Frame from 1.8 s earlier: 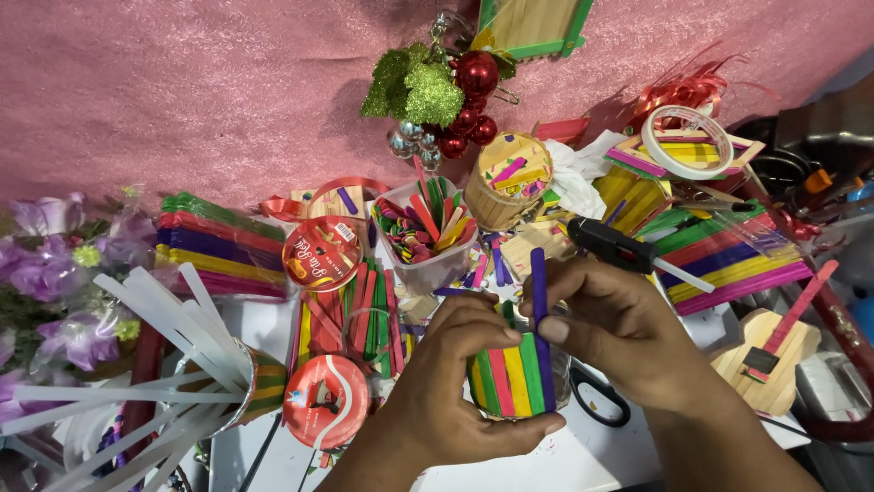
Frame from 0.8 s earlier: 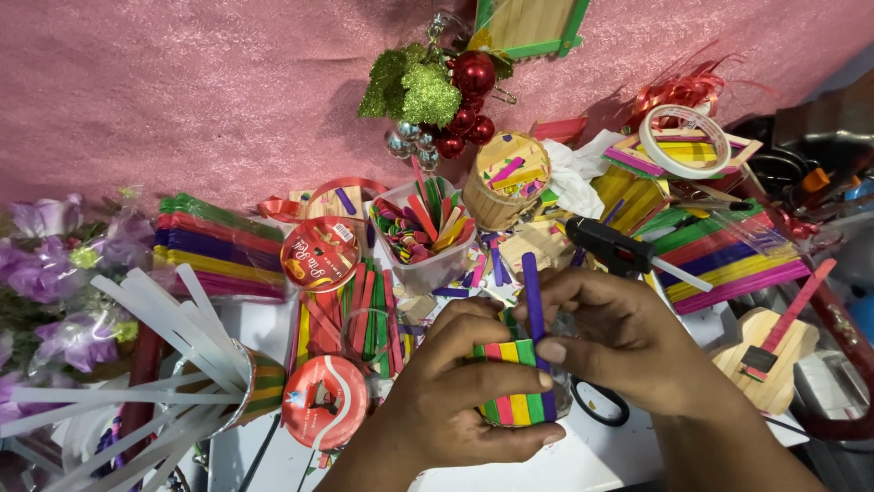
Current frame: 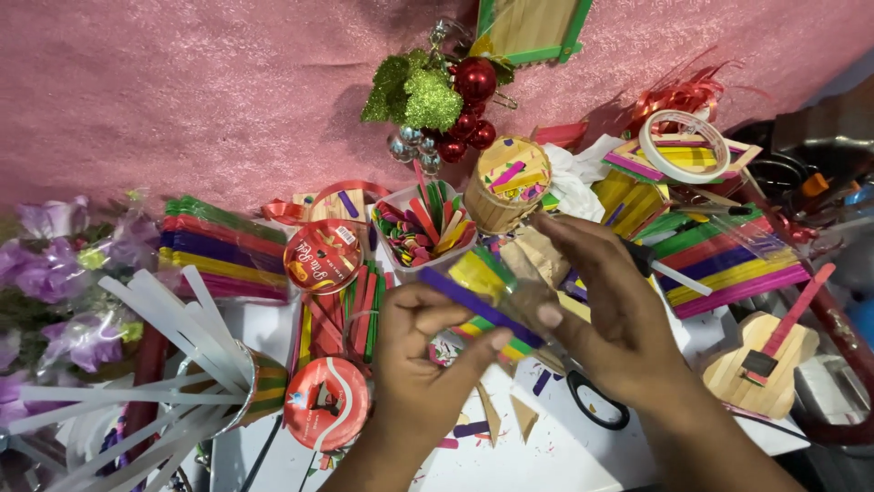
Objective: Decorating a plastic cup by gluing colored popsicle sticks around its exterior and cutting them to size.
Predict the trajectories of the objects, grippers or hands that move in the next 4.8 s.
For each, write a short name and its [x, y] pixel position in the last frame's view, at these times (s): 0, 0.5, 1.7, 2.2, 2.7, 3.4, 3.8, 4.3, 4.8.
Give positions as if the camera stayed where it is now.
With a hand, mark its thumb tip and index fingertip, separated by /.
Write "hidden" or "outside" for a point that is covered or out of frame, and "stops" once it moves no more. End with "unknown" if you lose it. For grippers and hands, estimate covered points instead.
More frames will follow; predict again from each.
clear plastic cup covered with colored sticks: [503, 309] [500, 289] [499, 280] [494, 285] [493, 288] [491, 289] [488, 288] [490, 295] [496, 302]
purple popsicle stick: [481, 306] [459, 322] [456, 329] [451, 325] [458, 322] [448, 318] [447, 310] [449, 306] [464, 309]
left hand: [500, 337]/[452, 304] [499, 329]/[501, 304] [502, 329]/[497, 317] [494, 326]/[485, 320] [501, 327]/[497, 316] [497, 320]/[501, 301] [486, 315]/[495, 294] [480, 316]/[491, 292] [493, 323]/[499, 313]
right hand: [545, 305]/[546, 226] [538, 321]/[531, 257] [534, 323]/[540, 256] [545, 320]/[540, 255] [542, 332]/[538, 307] [532, 331]/[517, 314] [528, 331]/[519, 310] [653, 329]/[652, 326] [591, 394]/[580, 336]

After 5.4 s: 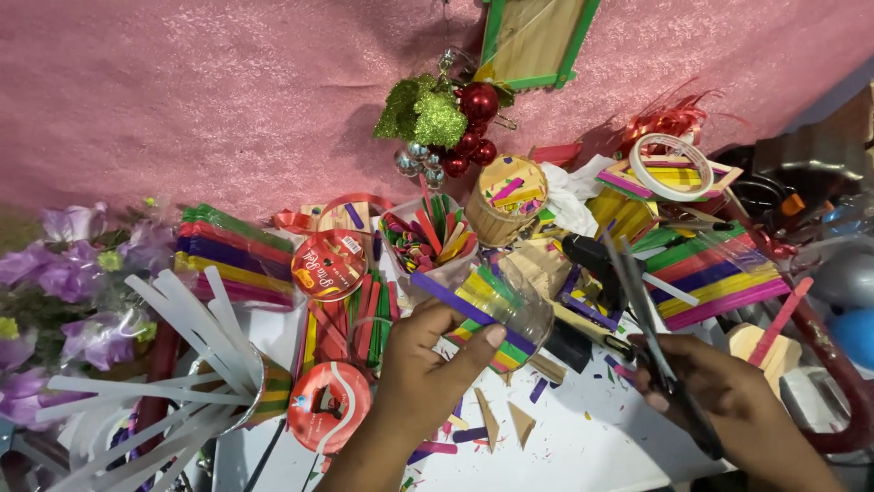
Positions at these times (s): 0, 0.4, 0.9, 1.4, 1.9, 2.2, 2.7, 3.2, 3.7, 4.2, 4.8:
clear plastic cup covered with colored sticks: [501, 317] [516, 379] [490, 322] [456, 299] [478, 312] [484, 313] [486, 312] [491, 313] [505, 321] [506, 322] [494, 308]
purple popsicle stick: [474, 313] [510, 357] [523, 323] [498, 310] [526, 326] [530, 326] [534, 325] [539, 325] [539, 340] [540, 338] [522, 325]
black-handled scissors: [660, 358] [604, 324] [584, 330] [616, 336] [545, 361] [547, 359] [549, 358] [551, 359] [560, 379] [565, 379] [566, 354]
left hand: [498, 329]/[499, 304] [521, 382]/[508, 374] [506, 336]/[480, 276] [476, 318]/[453, 261] [499, 336]/[469, 274] [506, 339]/[474, 275] [511, 333]/[480, 276] [515, 336]/[484, 277] [529, 338]/[502, 291] [529, 335]/[503, 298] [509, 323]/[489, 273]
right hand: [651, 399]/[639, 350] [580, 368]/[573, 297] [565, 381]/[563, 315] [595, 390]/[583, 333] [542, 416]/[549, 346] [541, 412]/[551, 346] [542, 400]/[553, 348] [540, 402]/[548, 353] [542, 417]/[538, 395] [542, 417]/[539, 403] [557, 397]/[568, 364]

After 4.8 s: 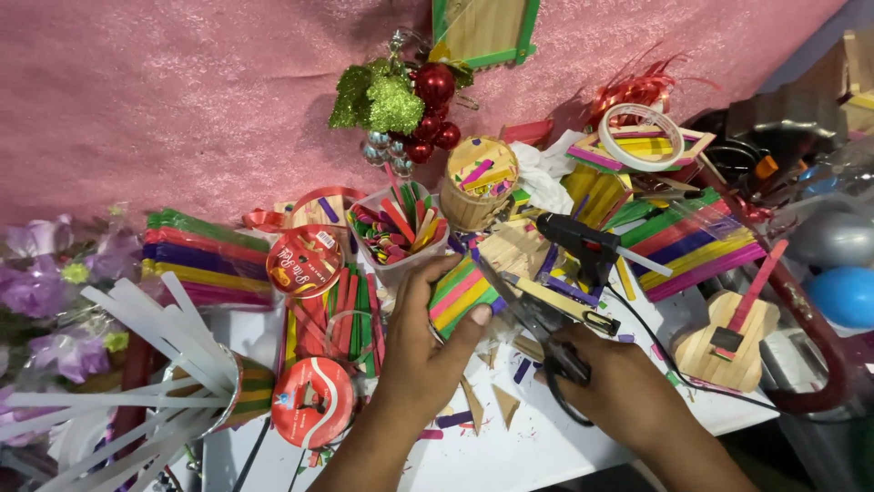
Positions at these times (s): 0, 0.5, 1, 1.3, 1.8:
clear plastic cup covered with colored sticks: [466, 294] [473, 299] [499, 291] [500, 338] [484, 326]
purple popsicle stick: [494, 309] [504, 319] [533, 307] [530, 349] hidden
black-handled scissors: [541, 335] [545, 352] stops
left hand: [480, 308]/[459, 259] [484, 324]/[460, 260] [496, 330]/[478, 263] [521, 400]/[499, 281] [529, 377]/[485, 284]
right hand: [542, 377]/[553, 344] [568, 309]/[558, 312] [522, 315]/[501, 299] [520, 347]/[523, 343] [620, 272]/[601, 292]

